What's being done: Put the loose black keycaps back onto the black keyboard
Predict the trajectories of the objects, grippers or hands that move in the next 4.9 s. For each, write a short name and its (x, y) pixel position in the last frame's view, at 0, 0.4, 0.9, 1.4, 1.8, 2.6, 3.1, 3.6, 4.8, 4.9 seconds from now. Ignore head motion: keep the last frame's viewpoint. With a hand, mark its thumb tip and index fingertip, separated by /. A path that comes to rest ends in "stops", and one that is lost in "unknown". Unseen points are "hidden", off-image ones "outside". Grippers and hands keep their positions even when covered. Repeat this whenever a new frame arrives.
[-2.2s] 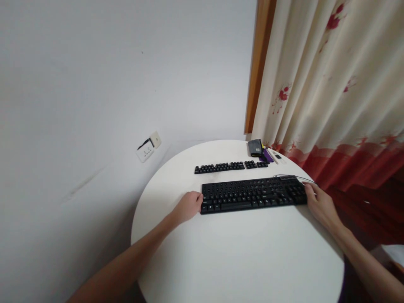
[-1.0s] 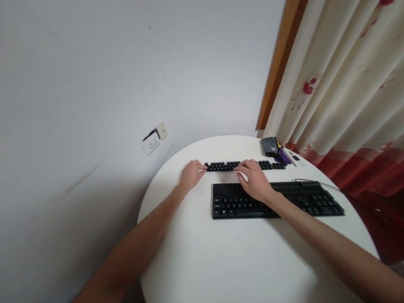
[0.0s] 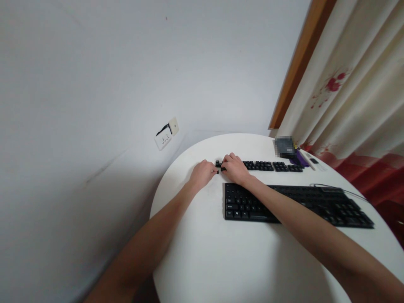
black keycap: (217, 172) (217, 174) (228, 179) (231, 183) (231, 182) (227, 185) (231, 188) stops
black keycap: (223, 169) (225, 166) (238, 180) stops
left hand: (216, 172)/(218, 173) (217, 176)/(218, 177) (227, 181)/(228, 179) (229, 188)/(230, 185) (227, 187)/(229, 185) (224, 189)/(226, 189) (230, 193)/(230, 193) stops
right hand: (223, 171)/(223, 170) (224, 167)/(223, 167) (239, 182)/(237, 180) stops

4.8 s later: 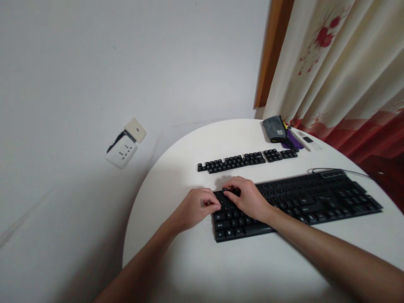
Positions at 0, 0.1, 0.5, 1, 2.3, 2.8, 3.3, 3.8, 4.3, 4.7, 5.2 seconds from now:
black keycap: (225, 189) (225, 189) (225, 190) (225, 190) (225, 190) (225, 190) (225, 190) (225, 191) (225, 193) (225, 203) (225, 205)
left hand: (220, 207)/(221, 209) (220, 206)/(219, 208) (221, 208)/(221, 209) (220, 208)/(220, 210) (218, 209)/(216, 202) (219, 204)/(218, 201) (218, 200)/(219, 201) (217, 198)/(219, 201) (217, 198)/(220, 201) stops
right hand: (226, 192)/(224, 192) (226, 193)/(224, 193) (226, 193)/(224, 193) (227, 193)/(225, 192) (226, 193)/(223, 193) (226, 193)/(223, 193) (227, 192)/(222, 192) (227, 193)/(223, 192) (226, 195)/(221, 196) (226, 205)/(223, 206) (227, 207)/(224, 210)

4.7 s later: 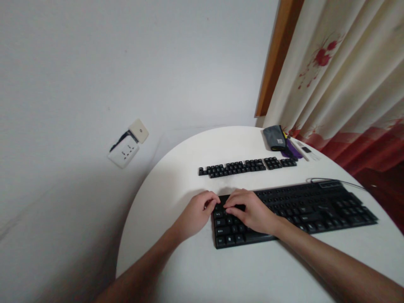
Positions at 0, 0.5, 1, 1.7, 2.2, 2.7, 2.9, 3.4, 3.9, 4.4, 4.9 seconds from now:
left hand: (216, 202)/(221, 205) (215, 202)/(220, 205) (222, 210)/(223, 214) (224, 215)/(221, 216) (223, 214)/(220, 216) (222, 215)/(219, 216) (224, 217)/(219, 216) (230, 222)/(232, 196) (229, 249)/(234, 197) (227, 243)/(226, 188) (220, 183)/(219, 172)
right hand: (227, 210)/(224, 211) (228, 212)/(225, 216) (229, 215)/(229, 221) (228, 212)/(235, 221) (227, 212)/(235, 221) (227, 211)/(236, 222) (226, 212)/(236, 223) (235, 189)/(238, 204) (231, 191)/(233, 204) (241, 192)/(231, 187) (234, 191)/(229, 178)

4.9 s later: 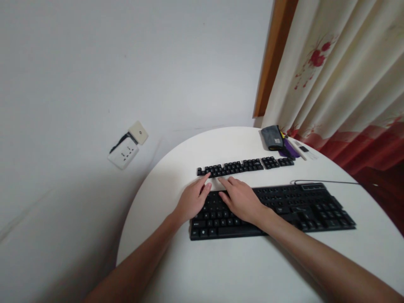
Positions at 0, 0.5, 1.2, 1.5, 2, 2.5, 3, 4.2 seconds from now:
black keycap: (210, 175) (211, 177) (210, 181) (213, 186) (213, 186) (213, 186) (214, 188) (215, 198)
black keycap: (215, 174) (215, 174) (216, 179) (219, 179) (227, 196) stops
left hand: (209, 184)/(211, 173) (208, 182)/(211, 175) (206, 186)/(210, 176) (207, 185)/(212, 177) (208, 187)/(215, 189) (204, 187)/(208, 185) (213, 194)/(220, 191) (214, 200)/(220, 198)
right hand: (221, 191)/(218, 179) (216, 185)/(213, 178) (216, 182)/(215, 181) (218, 183)/(218, 182) (228, 198)/(227, 197) (228, 201)/(225, 199) stops

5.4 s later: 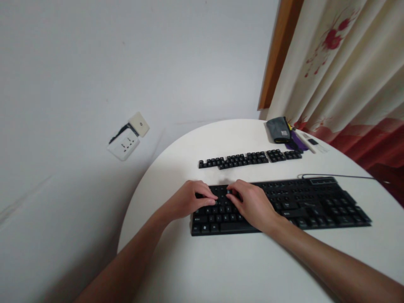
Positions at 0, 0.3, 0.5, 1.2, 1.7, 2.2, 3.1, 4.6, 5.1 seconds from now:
black keycap: (229, 191) (228, 191) (228, 192) (220, 199) stops
right hand: (230, 196)/(228, 193) (230, 195)/(228, 193) (230, 196)/(228, 193) (224, 201)/(218, 199) (223, 203)/(220, 204) (223, 203)/(220, 203) (223, 204)/(220, 207) (222, 206)/(220, 210) (221, 206)/(222, 212)

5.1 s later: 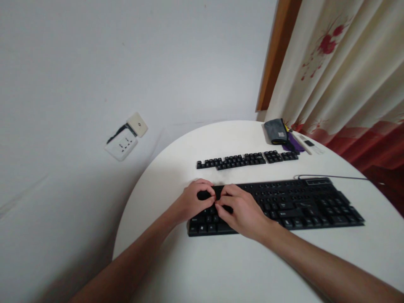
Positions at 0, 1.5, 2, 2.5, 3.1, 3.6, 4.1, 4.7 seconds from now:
black keycap: (218, 168) (218, 168) (218, 168) (223, 167) (224, 169) (225, 172) (223, 176) (220, 186)
left hand: (213, 199)/(215, 199) (211, 187)/(213, 187) (209, 184)/(213, 185) (221, 168)/(228, 164) (222, 173)/(226, 169) (222, 175)/(225, 174) (223, 178)/(226, 178) (221, 194)/(227, 188)
right hand: (218, 206)/(219, 213) (221, 203)/(219, 208) (221, 204)/(221, 210) (220, 204)/(221, 208) (219, 204)/(220, 207) (237, 178)/(231, 174) (229, 185)/(224, 178) (238, 181)/(229, 180)

